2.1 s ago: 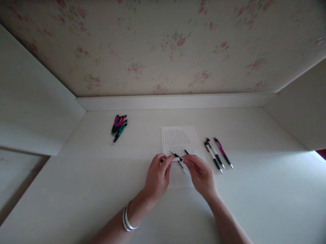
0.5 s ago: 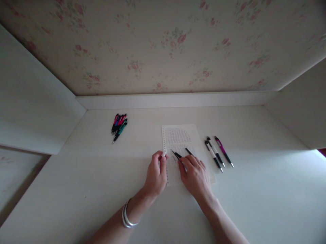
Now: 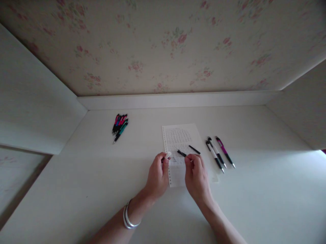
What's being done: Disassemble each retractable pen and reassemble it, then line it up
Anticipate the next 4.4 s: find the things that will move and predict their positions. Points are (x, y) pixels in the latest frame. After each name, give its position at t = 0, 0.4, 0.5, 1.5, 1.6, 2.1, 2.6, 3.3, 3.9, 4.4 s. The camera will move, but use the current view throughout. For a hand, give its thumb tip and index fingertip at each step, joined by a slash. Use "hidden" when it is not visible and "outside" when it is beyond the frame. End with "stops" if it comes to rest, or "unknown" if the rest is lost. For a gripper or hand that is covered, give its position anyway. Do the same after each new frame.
white retractable pen barrel: (167, 156) (171, 162) (173, 161) (173, 161) (173, 161) (174, 162) (174, 162) hidden hidden hidden
thin ink refill: (183, 155) (192, 151) (197, 154) (202, 156) (201, 156) (190, 158) (185, 159) (179, 163) (169, 158) (172, 162)
left hand: (166, 160)/(167, 155) (171, 164)/(175, 160) (172, 164)/(175, 161) (172, 164)/(176, 161) (172, 165)/(176, 161) (173, 165)/(177, 162) (172, 165)/(176, 162) (174, 169)/(177, 164) (166, 163)/(168, 162) (170, 165)/(169, 164)
right hand: (187, 159)/(185, 159) (192, 157)/(186, 153) (193, 157)/(189, 156) (198, 157)/(197, 156) (198, 157)/(196, 157) (188, 159)/(186, 158) (184, 161)/(182, 160) (177, 167)/(172, 170) (200, 151)/(199, 145) (200, 151)/(196, 144)

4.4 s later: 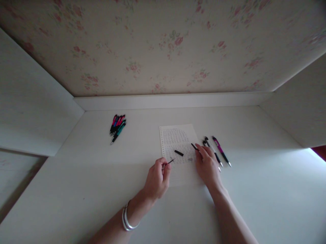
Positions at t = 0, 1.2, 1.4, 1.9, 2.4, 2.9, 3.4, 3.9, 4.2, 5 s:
thin ink refill: (170, 162) (179, 165) (174, 162) (169, 156) (171, 157) (173, 159) (174, 160) stops
black pen front tube: (196, 148) (194, 160) (191, 155) (183, 161) (183, 163) (182, 164) (182, 164) (184, 160) (185, 158) (191, 154)
left hand: (168, 165)/(168, 164) (173, 170)/(177, 169) (170, 167)/(174, 166) (166, 162)/(169, 161) (167, 162)/(170, 161) (169, 164)/(172, 163) stops
right hand: (197, 150)/(194, 144) (194, 164)/(195, 159) (190, 159)/(190, 151) (179, 160)/(180, 151) (175, 161)/(171, 160) (184, 158)/(184, 153) (182, 159)/(181, 153) (176, 163)/(177, 153) (182, 158)/(184, 158) (191, 156)/(189, 153)

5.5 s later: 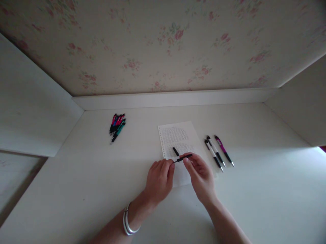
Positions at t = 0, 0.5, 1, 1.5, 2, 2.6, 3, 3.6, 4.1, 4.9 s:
black pen front tube: (184, 158) (178, 161) (178, 163) (176, 166) (175, 165) (177, 165) (176, 164) (175, 166) (176, 163) (176, 163)
black rubber pen grip: (176, 151) (176, 151) (176, 151) (176, 151) (176, 151) (176, 151) (176, 151) (177, 152) (190, 152) (186, 157)
right hand: (185, 159)/(184, 156) (178, 163)/(176, 161) (177, 164)/(177, 164) (180, 162)/(183, 152) (180, 162)/(184, 152) (180, 164)/(184, 150) (200, 155)/(192, 151) (180, 163)/(174, 156) (192, 156)/(189, 150) (186, 160)/(185, 156)

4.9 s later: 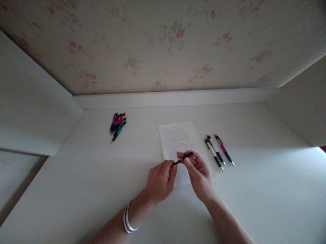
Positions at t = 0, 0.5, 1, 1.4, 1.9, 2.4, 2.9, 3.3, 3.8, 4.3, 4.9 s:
white retractable pen barrel: hidden hidden hidden hidden hidden hidden hidden hidden (171, 168) (192, 181) (189, 187)
black rubber pen grip: (187, 156) (175, 164) (173, 159) (176, 160) (178, 162) (177, 162) (179, 163) (178, 163) (179, 164) (198, 174) (190, 176)
silver pen tip cone: hidden (191, 157) (190, 156) (189, 157) (185, 159) (183, 160) (185, 161) (185, 160) (185, 161) (188, 162) (193, 163)
left hand: (174, 167)/(176, 167) (174, 168)/(173, 158) (169, 162)/(172, 161) (172, 165)/(174, 164) (174, 167)/(176, 165) (174, 168)/(177, 165) (175, 168)/(177, 166) (175, 167)/(177, 166) (177, 169)/(177, 171) (193, 195)/(197, 183) (202, 218)/(197, 192)
right hand: (186, 159)/(185, 155) (177, 169)/(170, 164) (192, 158)/(185, 157) (190, 156)/(189, 153) (187, 159)/(188, 155) (183, 162)/(182, 156) (188, 161)/(189, 145) (188, 160)/(189, 147) (185, 160)/(190, 156) (204, 165)/(208, 163) (195, 181)/(187, 169)

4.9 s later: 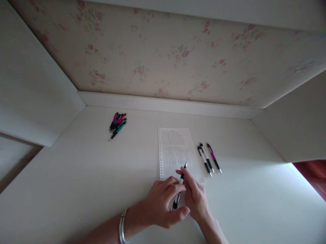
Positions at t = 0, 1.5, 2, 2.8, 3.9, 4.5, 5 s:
white retractable pen barrel: (180, 186) (199, 176) (187, 165) (186, 166) (182, 181) (219, 151) (209, 152)
silver pen tip cone: (185, 165) (178, 169) hidden hidden (184, 160) hidden hidden
left hand: (190, 212)/(187, 191) (194, 224)/(184, 209) (186, 206)/(181, 206) (184, 202)/(181, 203) (184, 205)/(188, 198) (166, 167)/(168, 165) (119, 135)/(115, 133)
right hand: (186, 182)/(180, 170) (187, 160)/(175, 162) (178, 162)/(177, 166) (177, 162)/(177, 166) (176, 166)/(176, 167) (214, 158)/(219, 149) (211, 157)/(211, 154)

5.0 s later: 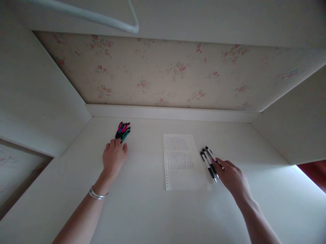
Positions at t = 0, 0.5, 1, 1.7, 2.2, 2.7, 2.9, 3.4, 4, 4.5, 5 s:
green retractable pen: (124, 137) (126, 138) (136, 138) (157, 167) (158, 171) (157, 168) (156, 169) (157, 168) (157, 175) stops
left hand: (125, 144)/(121, 141) (121, 145)/(119, 144) (133, 147)/(133, 150) (168, 170)/(166, 166) (171, 173)/(169, 169) (168, 171)/(167, 169) (168, 171)/(167, 169) (168, 171)/(167, 170) (170, 175)/(165, 185) (169, 171)/(166, 184) (170, 173)/(168, 185)
right hand: (214, 162)/(214, 159) (215, 162)/(214, 161) (202, 166)/(198, 166) (178, 167)/(173, 178) (172, 171)/(169, 177) (169, 173)/(167, 178) (168, 173)/(165, 178) (172, 172)/(170, 182) (174, 178)/(174, 192) (173, 179)/(173, 176) (176, 180)/(174, 179)

